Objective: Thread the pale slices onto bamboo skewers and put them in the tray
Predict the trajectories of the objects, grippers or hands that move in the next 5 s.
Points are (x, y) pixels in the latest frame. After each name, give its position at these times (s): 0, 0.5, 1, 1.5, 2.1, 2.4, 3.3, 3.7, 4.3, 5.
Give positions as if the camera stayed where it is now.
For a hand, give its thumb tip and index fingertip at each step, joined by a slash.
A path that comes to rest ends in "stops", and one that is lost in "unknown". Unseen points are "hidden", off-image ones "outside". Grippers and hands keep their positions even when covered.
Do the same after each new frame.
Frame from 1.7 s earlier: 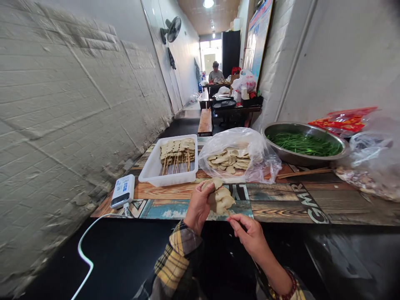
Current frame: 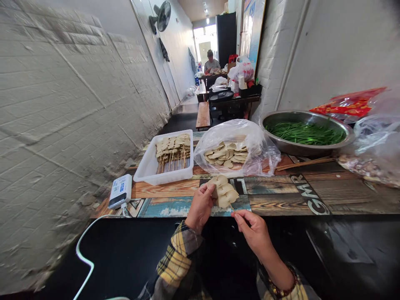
bamboo skewer with pale slices: (226, 195) (223, 197) (224, 198) (226, 198) (232, 196) (239, 181) (251, 172) (242, 178) (227, 196) (226, 195)
pale slice: hidden hidden hidden hidden hidden hidden (211, 154) (218, 170) (212, 173) (209, 174)
left hand: (216, 184)/(219, 183) (217, 183)/(219, 181) (219, 184)/(220, 183) (222, 185)/(224, 185) (226, 184)/(228, 184) (215, 170)/(216, 171) (211, 157)/(211, 155) (217, 170)/(215, 166) (209, 174)/(208, 172) (206, 174)/(204, 174)
right hand: (235, 214)/(231, 218) (233, 218)/(228, 220) (234, 219)/(229, 224) (234, 217)/(230, 224) (238, 212)/(233, 216) (247, 197)/(241, 200) (255, 188)/(250, 191) (250, 192)/(245, 196) (237, 210)/(233, 215) (235, 210)/(233, 214)

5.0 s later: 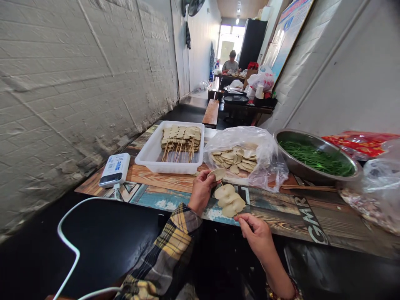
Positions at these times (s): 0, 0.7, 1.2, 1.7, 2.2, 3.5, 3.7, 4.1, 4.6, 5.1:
left hand: (215, 174)/(212, 173) (216, 175)/(214, 174) (218, 176)/(215, 175) (217, 175)/(216, 174) (217, 176)/(216, 176) (217, 176)/(216, 177) (217, 176)/(217, 177) (218, 176)/(218, 178) (219, 178)/(218, 179) (222, 181)/(217, 181)
right hand: (239, 219)/(233, 222) (238, 218)/(233, 222) (237, 217)/(232, 221) (240, 218)/(236, 219) (243, 218)/(237, 218) (239, 218)/(234, 219) (239, 217)/(235, 218) (239, 215)/(234, 218) (238, 212)/(234, 216) (239, 211)/(234, 214)

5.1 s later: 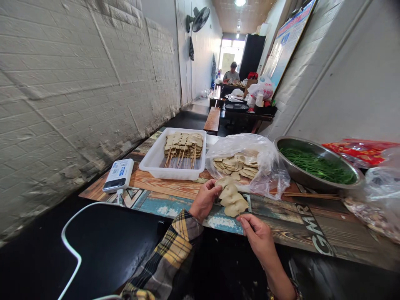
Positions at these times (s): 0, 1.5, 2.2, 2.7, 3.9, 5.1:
bamboo skewer with pale slices: (233, 201) (229, 201) (228, 202) (230, 200) (228, 173) (170, 144)
pale slice: (225, 183) (222, 184) (222, 186) (223, 186) (220, 161) hidden
left hand: (224, 187)/(219, 187) (223, 186)/(224, 182) (221, 183)/(221, 185) (221, 182)/(223, 182) (210, 189)/(211, 187) (199, 198)/(203, 199)
right hand: (241, 218)/(237, 221) (237, 220)/(233, 224) (237, 220)/(232, 224) (237, 218)/(233, 222) (238, 211)/(236, 214) (161, 156)/(160, 160)

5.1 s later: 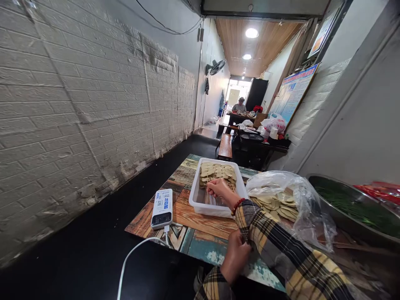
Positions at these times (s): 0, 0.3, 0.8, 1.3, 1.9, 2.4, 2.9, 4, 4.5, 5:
bamboo skewer with pale slices: (211, 173) (212, 172) (216, 166) (216, 166) (216, 166) (216, 166) (216, 166) hidden hidden hidden
bunch of bamboo skewers: (357, 243) (357, 243) (357, 243) (357, 243) (365, 263) (367, 267) (373, 260) (382, 263) stops
left hand: (256, 241)/(260, 243) (255, 234)/(257, 237) (257, 229)/(252, 225) (273, 229)/(262, 225) (292, 223)/(283, 222) (295, 244)/(297, 249) (281, 238)/(274, 250) (280, 235)/(276, 232) (279, 223)/(282, 214) (281, 220)/(279, 218)
right hand: (206, 186)/(208, 191) (216, 188)/(215, 192) (330, 201)/(319, 205) (350, 238)/(340, 232) (341, 239)/(328, 231) (326, 251)/(330, 258) (329, 245)/(333, 252) (296, 243)/(284, 239) (293, 213)/(291, 203) (298, 207)/(291, 199)

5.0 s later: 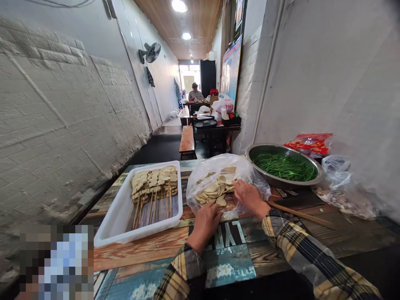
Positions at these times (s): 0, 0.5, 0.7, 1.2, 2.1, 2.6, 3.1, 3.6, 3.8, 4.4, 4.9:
single bamboo skewer: hidden hidden hidden hidden hidden hidden (248, 244) (243, 234) (240, 226) (244, 230) (253, 231)
pale oval slice: hidden hidden hidden hidden hidden (210, 198) (209, 199) (216, 207) (217, 205) (209, 200) (201, 197)
left hand: (221, 213)/(221, 210) (221, 216)/(222, 213) (220, 217)/(222, 213) (205, 197)/(206, 195) (203, 198)/(204, 196) (207, 209)/(207, 208) (207, 200)/(206, 202) (215, 206)/(217, 204) (214, 204)/(215, 202) (208, 200)/(207, 200) (202, 198)/(198, 193)
right hand: (237, 191)/(232, 184) (237, 190)/(234, 186) (237, 189)/(232, 185) (237, 182)/(239, 186) (224, 194)/(224, 192) (243, 201)/(239, 197) (232, 214)/(229, 214) (221, 203)/(222, 204) (225, 203)/(227, 206) (230, 198)/(229, 202) (237, 199)/(234, 196)

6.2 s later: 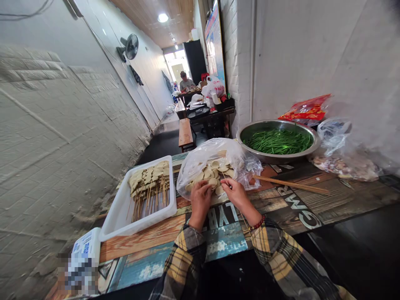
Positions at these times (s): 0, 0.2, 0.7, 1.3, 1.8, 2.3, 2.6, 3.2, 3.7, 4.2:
single bamboo skewer: (238, 208) (238, 208) (235, 210) (235, 213) (243, 239) (244, 243) (239, 240) (243, 236) (237, 252) (240, 246)
pale oval slice: (211, 183) (210, 184) (211, 190) (205, 194) (208, 197) (209, 199) (209, 199) (204, 195) stops
left hand: (210, 188)/(214, 186) (206, 187)/(208, 186) (204, 189)/(206, 191) (206, 197)/(204, 197) (208, 199)/(208, 198) (210, 200)/(210, 197) (210, 200)/(210, 197) (203, 197)/(202, 196) (207, 201)/(203, 195) (207, 200)/(206, 195)
right hand: (223, 184)/(219, 184) (222, 185)/(219, 184) (217, 187)/(215, 191) (219, 188)/(215, 182) (225, 216)/(219, 216) (225, 215)/(219, 207) (236, 202)/(236, 201) (240, 240)/(231, 240) (238, 233)/(228, 220) (217, 217)/(215, 214)

